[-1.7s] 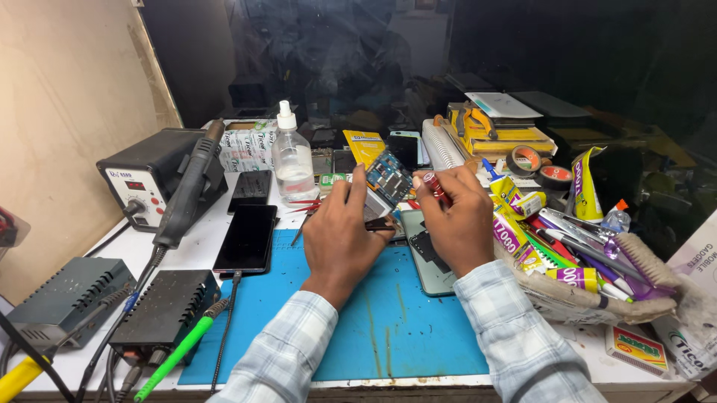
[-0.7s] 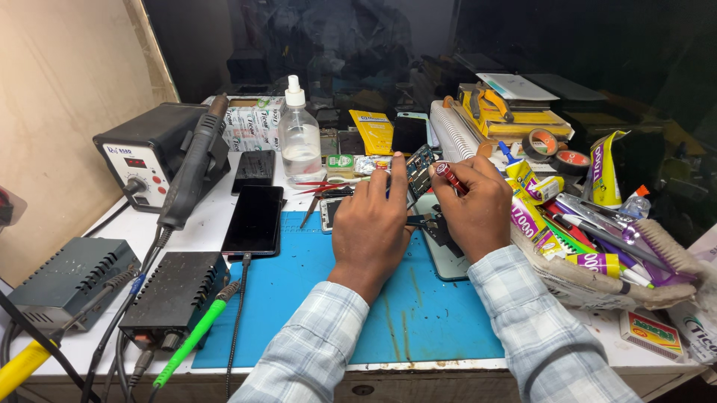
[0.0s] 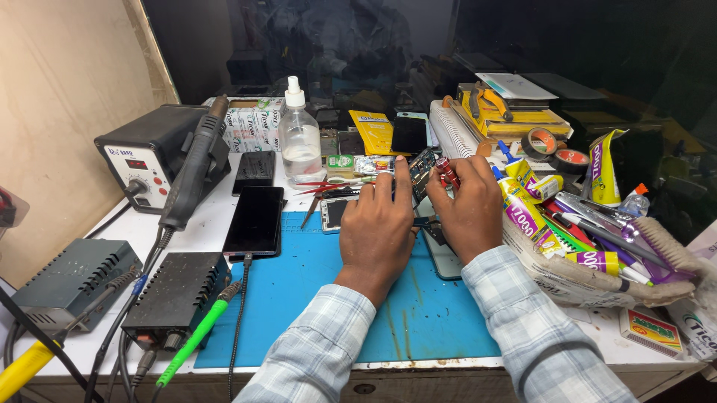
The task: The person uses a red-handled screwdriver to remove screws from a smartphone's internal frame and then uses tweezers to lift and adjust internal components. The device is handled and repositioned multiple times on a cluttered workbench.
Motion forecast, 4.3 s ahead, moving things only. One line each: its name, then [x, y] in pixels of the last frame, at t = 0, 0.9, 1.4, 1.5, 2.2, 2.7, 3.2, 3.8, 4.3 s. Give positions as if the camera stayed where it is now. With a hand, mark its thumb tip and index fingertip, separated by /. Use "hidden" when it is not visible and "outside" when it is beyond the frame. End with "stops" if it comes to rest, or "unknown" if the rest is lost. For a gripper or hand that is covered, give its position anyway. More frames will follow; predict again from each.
opened smartphone with exposed battery: [416, 188] [381, 183] [377, 183] [379, 185] [373, 184] [373, 184] [369, 185] [372, 177] [383, 188]
red-handled screwdriver: [447, 175] [444, 211] hidden hidden hidden hidden hidden [542, 94] [458, 142]
blue phone circuit board: [423, 171] [387, 160] [385, 164] [386, 164] [382, 164] [382, 163] [377, 164] [384, 154] [398, 150]
left hand: [401, 219]/[400, 159] [395, 214]/[356, 152] [395, 212]/[352, 157] [395, 213]/[353, 158] [388, 211]/[351, 155] [389, 211]/[349, 156] [385, 211]/[344, 155] [393, 200]/[347, 143] [371, 152]/[388, 159]
right hand: [433, 174]/[444, 167] [441, 219]/[460, 224] [542, 172]/[557, 185] [537, 169]/[549, 184] [518, 181]/[536, 191] [497, 179]/[524, 181] [497, 183]/[529, 181] [467, 128]/[509, 126] [419, 146]/[445, 141]

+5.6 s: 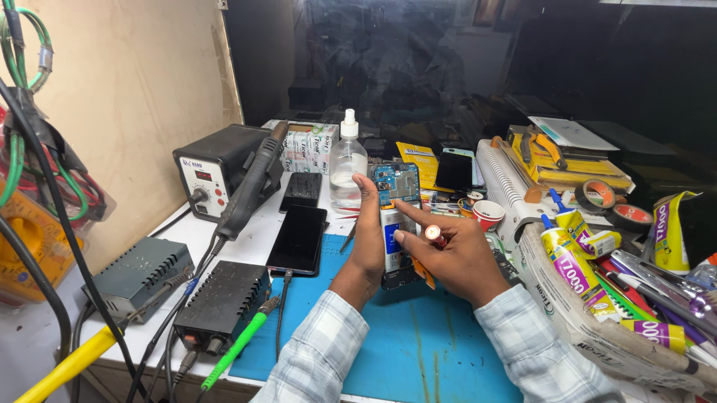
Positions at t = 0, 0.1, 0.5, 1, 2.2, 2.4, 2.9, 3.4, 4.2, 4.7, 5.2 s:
opened smartphone with exposed battery: [397, 224] [398, 223] [404, 221] [401, 227] [443, 231] [443, 230] [439, 227] [444, 243] [421, 247] [415, 253] [413, 253]
red-handled screwdriver: [437, 238] [438, 237] [421, 252] [478, 210] [502, 199] [503, 199] [496, 196] [495, 206] [507, 195] [469, 202] [477, 217]
blue phone circuit board: [397, 182] [396, 182] [403, 187] [397, 184] [447, 185] [447, 185] [440, 182] [442, 195] [434, 208] [433, 217] [436, 227]
left hand: [353, 177]/[421, 186] [355, 178]/[419, 186] [353, 180]/[422, 189] [343, 181]/[424, 195] [315, 154]/[312, 159] [316, 186]/[306, 179] [312, 185]/[279, 167] [367, 158]/[359, 171] [438, 205]/[439, 210] [438, 213]/[434, 208] [429, 240]/[374, 194]
right hand: [400, 241]/[397, 205] [400, 242]/[394, 206] [392, 246]/[383, 211] [444, 193]/[441, 183] [471, 179]/[452, 195] [474, 177]/[455, 195] [470, 173]/[446, 189] [467, 183]/[448, 201] [484, 177]/[469, 192] [453, 200]/[451, 220] [451, 217]/[445, 223]

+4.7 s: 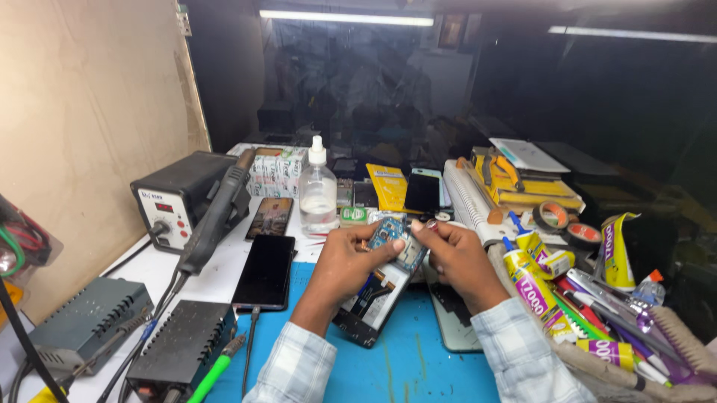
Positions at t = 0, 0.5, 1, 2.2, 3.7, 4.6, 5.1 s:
opened smartphone with exposed battery: [382, 280] [380, 280] [382, 262] [378, 251] [380, 250] [326, 245] [340, 238]
red-handled screwdriver: [432, 227] [439, 243] [429, 230] [441, 219] [447, 242] [377, 304] [398, 320]
blue phone circuit board: [399, 243] [402, 253] [401, 241] [395, 230] [395, 229] [318, 209] [341, 205]
left hand: [402, 241]/[400, 234] [393, 269]/[340, 222] [394, 294]/[355, 215] [399, 282]/[349, 210] [399, 281]/[349, 210] [356, 237]/[311, 225] [375, 244]/[315, 209]
right hand: [417, 225]/[417, 245] [417, 242]/[412, 247] [416, 232]/[413, 244] [428, 211]/[414, 224] [444, 200]/[415, 224] [373, 307]/[367, 286] [406, 243]/[399, 230]

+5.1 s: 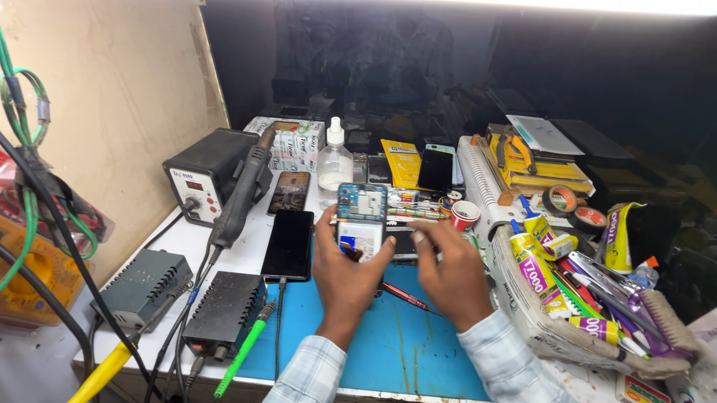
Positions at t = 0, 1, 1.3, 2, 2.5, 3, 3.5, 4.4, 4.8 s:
opened smartphone with exposed battery: [361, 233] [386, 236] [386, 236] [333, 222] [339, 220] [351, 222] [378, 236] stops
perforated metal tweezers: hidden hidden hidden hidden hidden [407, 158] [479, 212] [461, 224] [463, 225]
blue phone circuit board: [362, 203] [396, 212] [394, 212] [330, 196] [339, 193] [360, 197] [388, 220] stops
left hand: [391, 239]/[338, 206] [409, 255]/[366, 204] [410, 253]/[365, 204] [366, 227]/[306, 203] [371, 227]/[314, 201] [373, 238]/[323, 202] [395, 257]/[358, 216] [404, 259]/[361, 220] [405, 257]/[362, 220]
right hand: [419, 239]/[413, 226] [588, 224]/[589, 213] [597, 301]/[595, 296] [431, 207]/[425, 201] [430, 204]/[425, 197] [423, 176]/[428, 174] [451, 213]/[464, 205] [428, 233]/[429, 225] [430, 234]/[432, 225]

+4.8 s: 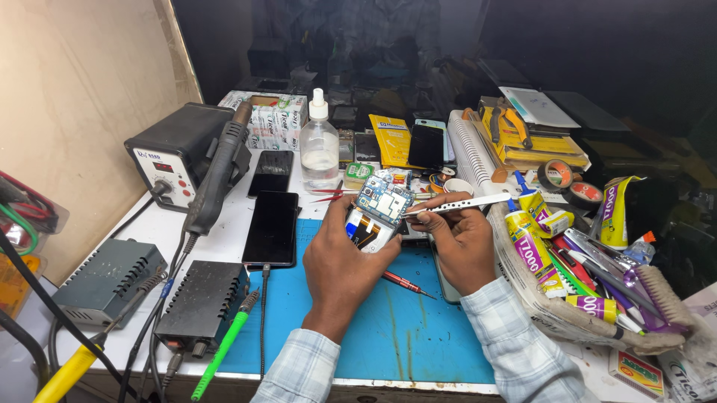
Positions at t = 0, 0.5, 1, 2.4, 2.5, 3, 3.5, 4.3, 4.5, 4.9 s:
perforated metal tweezers: [459, 205] [461, 202] [462, 203] [452, 204] [462, 200] [459, 204] [499, 196] [480, 200] [474, 205] [463, 215]
right hand: [425, 216]/[426, 205] [428, 210]/[430, 203] [433, 209]/[435, 202] [425, 218]/[425, 209] [433, 208]/[433, 202] [423, 214]/[427, 205] [463, 193]/[465, 188] [442, 203]/[447, 197] [437, 207]/[445, 199] [429, 211]/[436, 203]

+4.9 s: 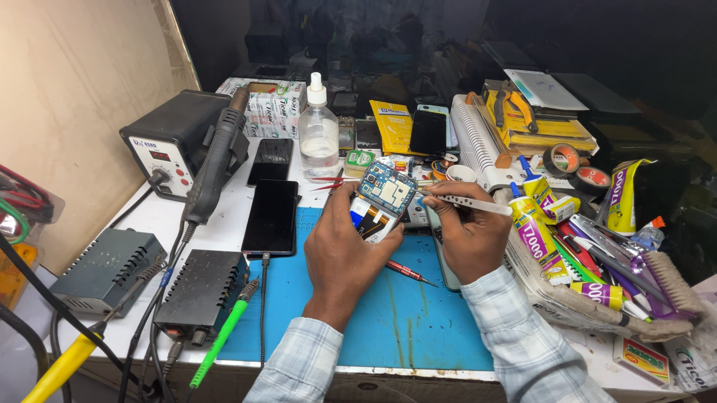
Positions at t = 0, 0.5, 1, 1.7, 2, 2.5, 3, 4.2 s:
perforated metal tweezers: [464, 201] [470, 198] [471, 192] [466, 189] [463, 188] [467, 189] [460, 186] [506, 181]
blue phone circuit board: [388, 188] [387, 187] [390, 190] [392, 192] [390, 190] [391, 189] [391, 191] [434, 168]
right hand: [429, 197]/[436, 189] [434, 194]/[443, 187] [443, 188]/[447, 184] [449, 185]/[445, 181] [449, 183]/[442, 181] [452, 181]/[443, 179] [445, 184]/[435, 185] [449, 185]/[462, 178]

